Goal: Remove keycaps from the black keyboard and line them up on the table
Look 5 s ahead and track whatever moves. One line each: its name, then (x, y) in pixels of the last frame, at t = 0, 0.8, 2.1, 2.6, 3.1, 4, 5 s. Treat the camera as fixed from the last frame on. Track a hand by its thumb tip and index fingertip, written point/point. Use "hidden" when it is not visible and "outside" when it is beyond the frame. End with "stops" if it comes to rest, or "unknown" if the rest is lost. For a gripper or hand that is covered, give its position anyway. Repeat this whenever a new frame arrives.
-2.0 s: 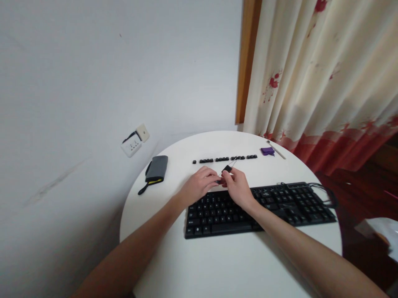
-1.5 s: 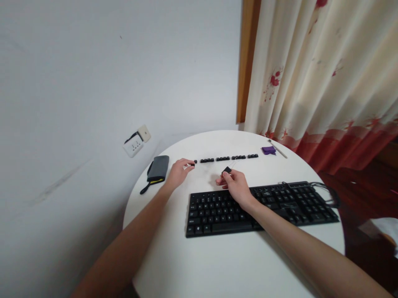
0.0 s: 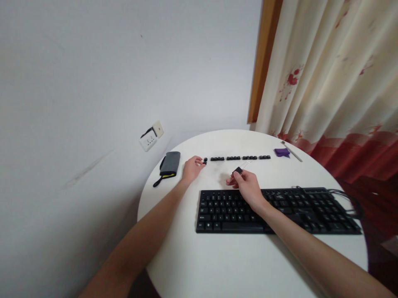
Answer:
black wire keycap puller: (238, 171) (232, 174) (211, 187) (214, 186) (235, 169) (242, 165) (241, 167)
black keycap: hidden hidden (209, 198) (210, 196) (223, 179) (210, 167) (210, 165)
left hand: (205, 165)/(202, 161) (204, 164)/(202, 162) (207, 204)/(207, 194) (209, 204)/(210, 196) (224, 183)/(227, 175) (210, 169)/(211, 166) (213, 167)/(201, 154)
right hand: (234, 172)/(231, 178) (229, 176)/(227, 182) (211, 191)/(210, 195) (213, 190)/(213, 193) (229, 170)/(229, 172) (236, 167)/(237, 170) (236, 168)/(236, 172)

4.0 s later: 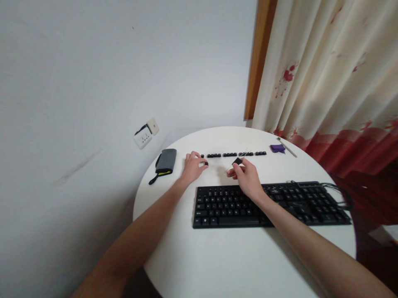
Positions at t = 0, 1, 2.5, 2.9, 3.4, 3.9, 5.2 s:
black wire keycap puller: (238, 161) (236, 163) (236, 164) (237, 163) (236, 163) (236, 163) (219, 178)
left hand: (206, 166)/(207, 162) (210, 164)/(197, 151) (206, 161)/(195, 151) (202, 164)/(197, 163) (204, 162)/(199, 162) (204, 162)/(199, 162) (205, 197)/(208, 193)
right hand: (232, 163)/(233, 166) (232, 164)/(232, 168) (231, 165)/(232, 169) (232, 164)/(232, 169) (231, 165)/(232, 170) (231, 165)/(232, 169) (216, 182)/(218, 187)

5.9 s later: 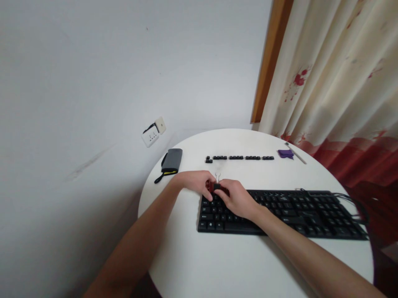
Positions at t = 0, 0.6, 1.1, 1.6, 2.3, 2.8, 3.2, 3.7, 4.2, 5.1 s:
black wire keycap puller: (217, 186) (228, 177) (246, 166) (250, 163) stops
black keycap: (215, 197) (223, 191) (237, 178) (234, 171) (216, 164) (217, 163) (216, 164) (215, 161) stops
left hand: (212, 203)/(212, 194) (222, 196)/(220, 194) (238, 181)/(241, 179) (235, 174)/(236, 171) (217, 166)/(218, 161) (216, 162)/(218, 160) (216, 165)/(217, 165) (217, 164)/(217, 163) (215, 163)/(216, 159) (214, 163)/(214, 156)
right hand: (217, 191)/(217, 196) (225, 180)/(226, 187) (242, 168)/(242, 172) (245, 165)/(244, 170) stops

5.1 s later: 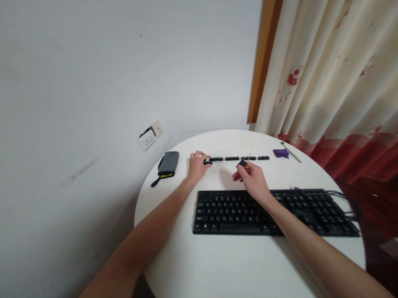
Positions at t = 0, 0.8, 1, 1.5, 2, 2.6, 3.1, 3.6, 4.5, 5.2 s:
black wire keycap puller: (243, 164) (232, 172) (225, 180) (220, 186) (220, 192) (222, 183) (236, 170) (242, 165) stops
black keycap: hidden hidden (216, 199) (216, 199) (216, 199) (219, 196) (225, 179) (231, 178) (217, 163) (215, 162)
left hand: (210, 165)/(210, 158) (214, 172)/(214, 173) (215, 197)/(216, 194) (216, 204)/(213, 200) (217, 206)/(216, 199) (218, 203)/(216, 199) (225, 184)/(228, 179) (234, 181)/(238, 179) (218, 166)/(218, 163) (216, 165)/(216, 162)
right hand: (238, 166)/(238, 172) (229, 176)/(229, 181) (222, 184)/(224, 189) (219, 190)/(220, 195) (220, 196)/(220, 200) (220, 187)/(220, 193) (232, 171)/(231, 177) (237, 168)/(237, 172) stops

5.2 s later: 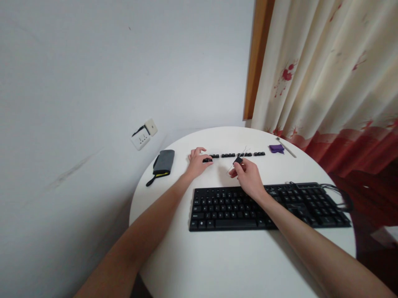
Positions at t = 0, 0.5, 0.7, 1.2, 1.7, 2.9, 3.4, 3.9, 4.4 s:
black wire keycap puller: (239, 161) (238, 162) (237, 162) (237, 162) (238, 161) (220, 181) (221, 181) (227, 173) (238, 161)
black keycap: hidden hidden hidden hidden hidden (218, 195) (218, 195) (222, 187) (227, 172)
left hand: (212, 163)/(212, 160) (211, 163)/(211, 157) (211, 163)/(211, 157) (211, 162)/(210, 152) (210, 163)/(208, 147) (214, 202)/(213, 195) (220, 201)/(216, 195) (222, 193)/(220, 190) (230, 177)/(231, 172)
right hand: (234, 163)/(234, 168) (233, 164)/(234, 169) (233, 164)/(233, 169) (233, 164)/(233, 170) (234, 163)/(234, 168) (220, 186)/(221, 190) (221, 185)/(218, 188) (224, 176)/(224, 181) (234, 163)/(235, 168)

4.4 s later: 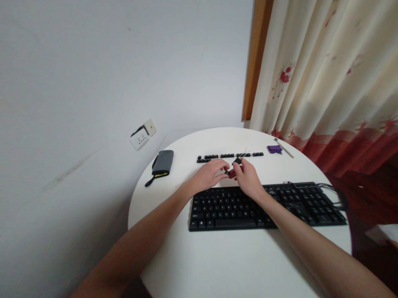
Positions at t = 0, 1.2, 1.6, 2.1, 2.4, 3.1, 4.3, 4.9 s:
black keycap: (226, 172) (231, 175) (232, 174) (223, 163) (216, 166) (213, 160) stops
left hand: (229, 177)/(231, 172) (231, 177)/(234, 175) (233, 176)/(235, 174) (224, 166)/(225, 163) (216, 168)/(218, 166) (214, 163)/(215, 160) (215, 162)/(214, 157) (213, 163)/(211, 150)

